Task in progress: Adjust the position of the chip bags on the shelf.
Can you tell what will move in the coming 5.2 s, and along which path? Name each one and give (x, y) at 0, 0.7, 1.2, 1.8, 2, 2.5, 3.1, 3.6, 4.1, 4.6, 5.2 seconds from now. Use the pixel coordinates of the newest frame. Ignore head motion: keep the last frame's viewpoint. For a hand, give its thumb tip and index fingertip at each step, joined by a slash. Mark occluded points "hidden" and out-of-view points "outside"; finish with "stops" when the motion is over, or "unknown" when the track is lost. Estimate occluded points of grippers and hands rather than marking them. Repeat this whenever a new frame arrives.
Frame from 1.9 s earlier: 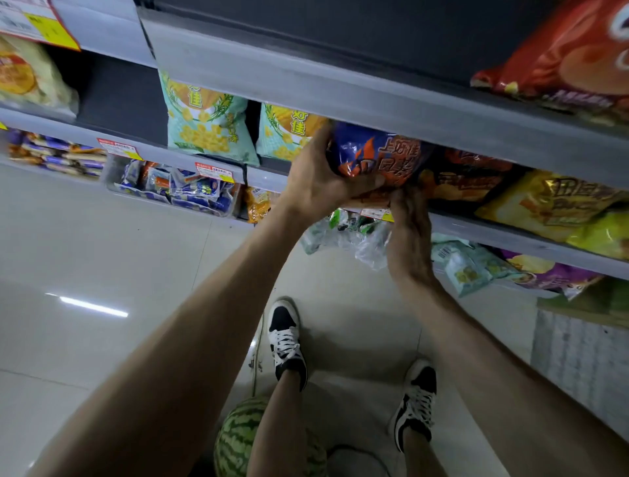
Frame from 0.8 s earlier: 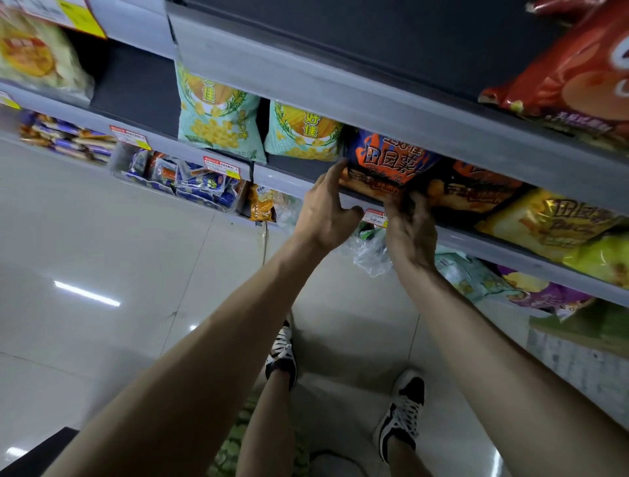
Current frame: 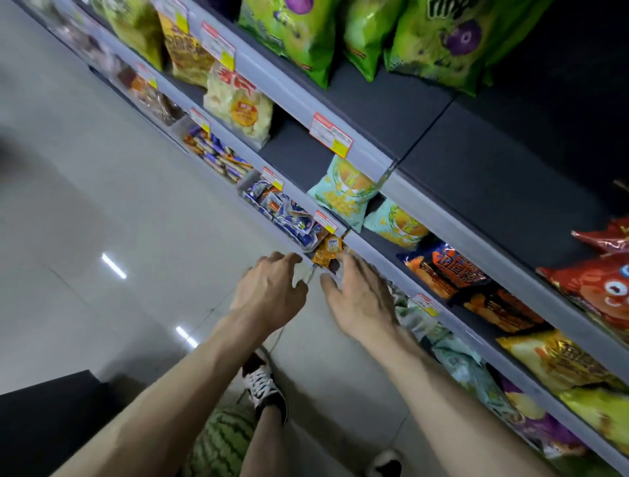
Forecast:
lime green chip bag: (133, 22) (133, 22) (133, 22) (133, 22) (133, 22) (137, 7) (74, 16) (92, 43) (181, 42) (197, 50) (198, 58)
yellow Oishi chip bag: (187, 51) (187, 51) (187, 51) (187, 51) (189, 45) (191, 46) (158, 27) (140, 16) stops
left hand: (301, 280)/(299, 253) (183, 177)/(183, 166) (148, 104)/(148, 105) (107, 56)/(111, 47) (112, 34)/(101, 10) (132, 14)/outside (76, 25)/(54, 7) (85, 44)/(74, 24) (170, 39)/(154, 15) (190, 52)/(174, 25) (117, 55)/(131, 39)
right hand: (324, 272)/(337, 255) (211, 182)/(229, 174) (164, 109)/(181, 106) (165, 61)/(191, 63) (174, 58)/(199, 69) (171, 51)/(218, 55) (151, 41)/(180, 42) (140, 37)/(158, 39) (170, 76)/(177, 72) (167, 68)/(193, 64) (131, 55)/(151, 51)

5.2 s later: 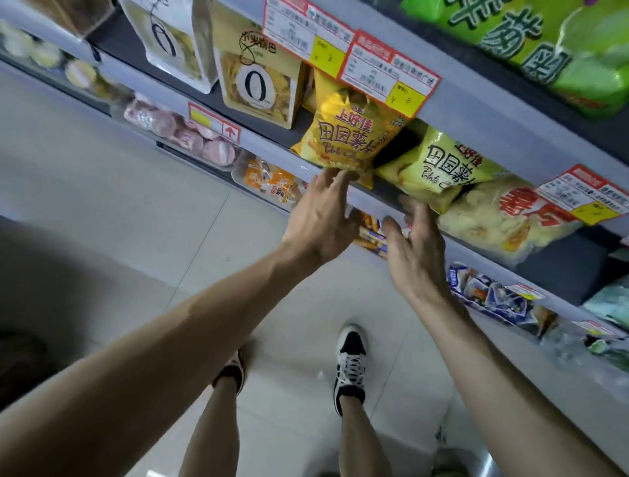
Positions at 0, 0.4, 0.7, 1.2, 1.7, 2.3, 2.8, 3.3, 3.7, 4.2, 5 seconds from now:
white millet crisp pouch: (172, 37) (172, 37) (172, 37) (175, 21) (129, 16) (82, 29) (35, 40) (102, 58) (242, 85) (253, 74) (239, 71)
tan millet crisp pouch: (258, 74) (258, 74) (258, 74) (259, 70) (255, 69) (253, 71) (191, 40) (163, 36) stops
left hand: (351, 213)/(351, 176) (219, 164)/(215, 128) (182, 109)/(148, 52) (211, 43)/outside (166, 50)/(76, 5) (132, 66)/(36, 11) (98, 82)/outside (141, 104)/(75, 40) (250, 128)/(200, 69) (236, 118)/(221, 60) (215, 105)/(221, 66)
right hand: (389, 218)/(402, 197) (262, 171)/(284, 154) (239, 134)/(274, 113) (255, 106)/(296, 95) (254, 109)/(294, 90) (242, 100)/(282, 93) (193, 84)/(231, 63) (203, 92)/(220, 92) (236, 124)/(258, 107) (241, 94)/(272, 82) (237, 105)/(273, 83)

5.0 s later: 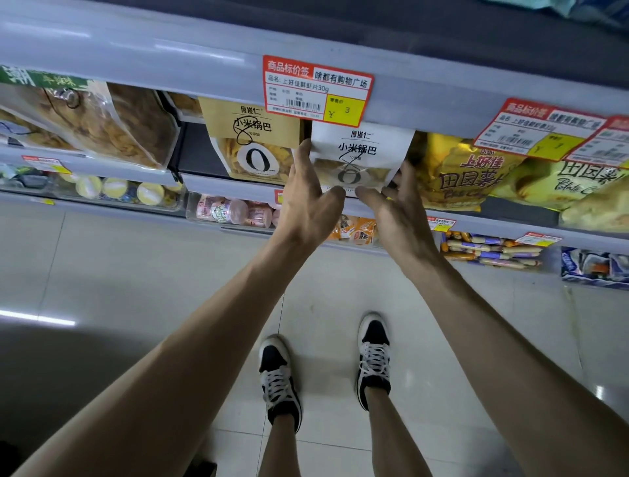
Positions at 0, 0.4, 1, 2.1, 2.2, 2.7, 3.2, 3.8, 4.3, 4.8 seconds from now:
white millet crisp pouch: (356, 157) (354, 160) (344, 162) hidden hidden hidden hidden hidden hidden hidden
left hand: (336, 196)/(320, 153) (337, 206)/(319, 155) (268, 246)/(270, 221) unknown
right hand: (357, 188)/(381, 153) (358, 199)/(382, 167) (328, 240)/(346, 214) unknown

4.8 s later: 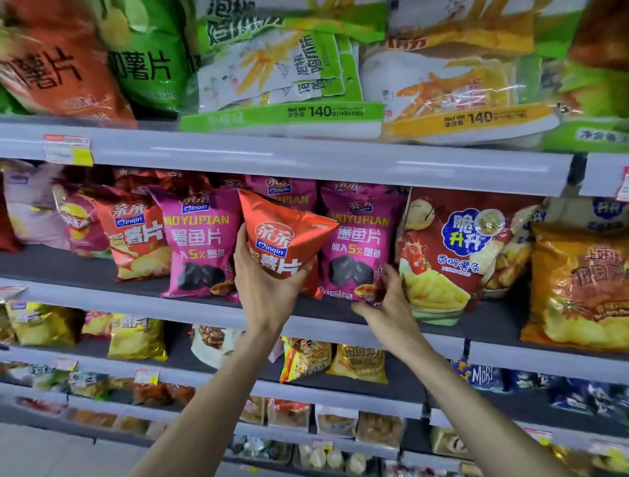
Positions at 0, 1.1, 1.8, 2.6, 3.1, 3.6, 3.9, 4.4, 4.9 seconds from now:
red-orange Qinqin chip bag: (282, 244) (227, 262) (235, 269) (363, 242) (360, 244) (357, 241) (352, 249) (346, 252) (346, 269)
magenta Moyupian snack bag: (356, 244) (335, 247) (303, 247) (270, 241) (270, 241) (270, 241) (270, 241) (273, 240) (262, 279)
left hand: (312, 261)/(243, 227) (249, 283)/(178, 244) (245, 290)/(180, 251) (376, 271)/(313, 219) (342, 282)/(326, 248) (333, 290)/(320, 249) (291, 273)/(284, 240) (284, 275)/(259, 224) (286, 357)/(279, 320)
right hand: (351, 305)/(379, 264) (322, 292)/(360, 260) (291, 302)/(320, 251) (346, 295)/(370, 263) (367, 292)/(387, 264) (346, 287)/(375, 263) (344, 271)/(374, 263) (327, 286)/(373, 247) (345, 350)/(359, 316)

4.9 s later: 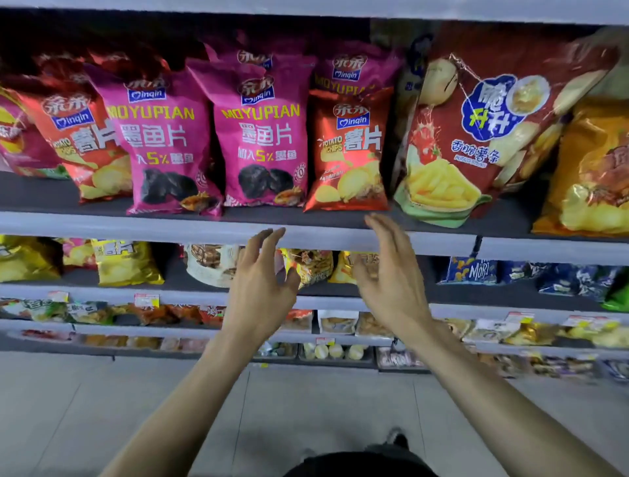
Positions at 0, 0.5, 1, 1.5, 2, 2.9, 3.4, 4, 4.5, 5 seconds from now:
red and yellow prawn cracker bag: (309, 266) (309, 266) (304, 258) (309, 259) (279, 265) (296, 290) (372, 270) stops
yellow Oishi chip bag: (352, 268) (352, 268) (363, 262) (370, 263) (387, 268) (301, 263) stops
left hand: (293, 267)/(280, 229) (317, 290)/(286, 259) (329, 272)/(284, 252) (317, 273)/(290, 255) (286, 270)/(277, 263) (301, 311)/(294, 304) (366, 270)/(355, 266) (360, 290)/(340, 272) (323, 329)/(318, 310) (143, 340)/(146, 323)
right hand: (356, 254)/(370, 218) (362, 302)/(379, 274) (353, 282)/(383, 261) (359, 283)/(382, 261) (375, 291)/(398, 268) (327, 272)/(337, 259) (374, 278)/(387, 258) (376, 273)/(395, 259) (331, 328)/(344, 302) (185, 324)/(201, 297)

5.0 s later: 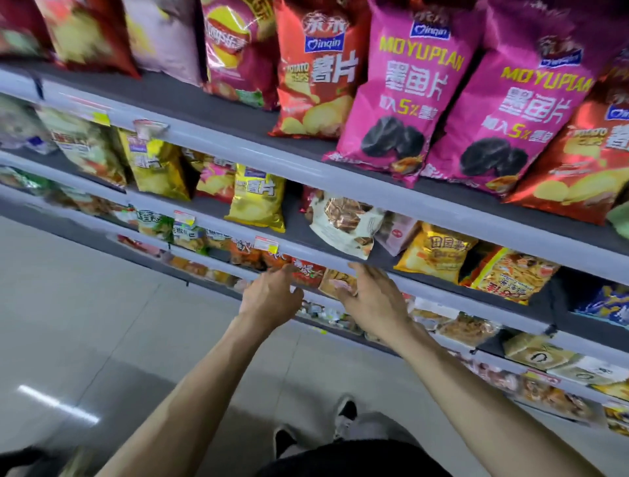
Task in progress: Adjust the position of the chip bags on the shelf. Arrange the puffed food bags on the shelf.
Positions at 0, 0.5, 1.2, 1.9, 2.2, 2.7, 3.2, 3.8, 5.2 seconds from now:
gold Qinqin chip bag: (258, 197) (258, 197) (259, 198) (256, 197) (254, 196) (283, 204) (235, 189) (200, 170) (200, 170)
crimson Qinqin chip bag: (216, 179) (216, 179) (216, 179) (224, 177) (225, 177) (229, 182) (171, 188) (176, 196) (264, 202)
left hand: (298, 288)/(296, 271) (213, 242)/(212, 233) (186, 208)/(188, 196) (227, 187)/(210, 176) (232, 191)/(220, 181) (224, 208)/(221, 180) (170, 223)/(169, 196) (165, 235)/(169, 207) (254, 222)/(248, 192)
right hand: (341, 285)/(352, 261) (265, 239)/(273, 219) (223, 210)/(270, 200) (230, 208)/(264, 206) (228, 218)/(259, 204) (268, 225)/(288, 216) (233, 211)/(260, 198) (214, 189)/(253, 190) (260, 231)/(282, 202)

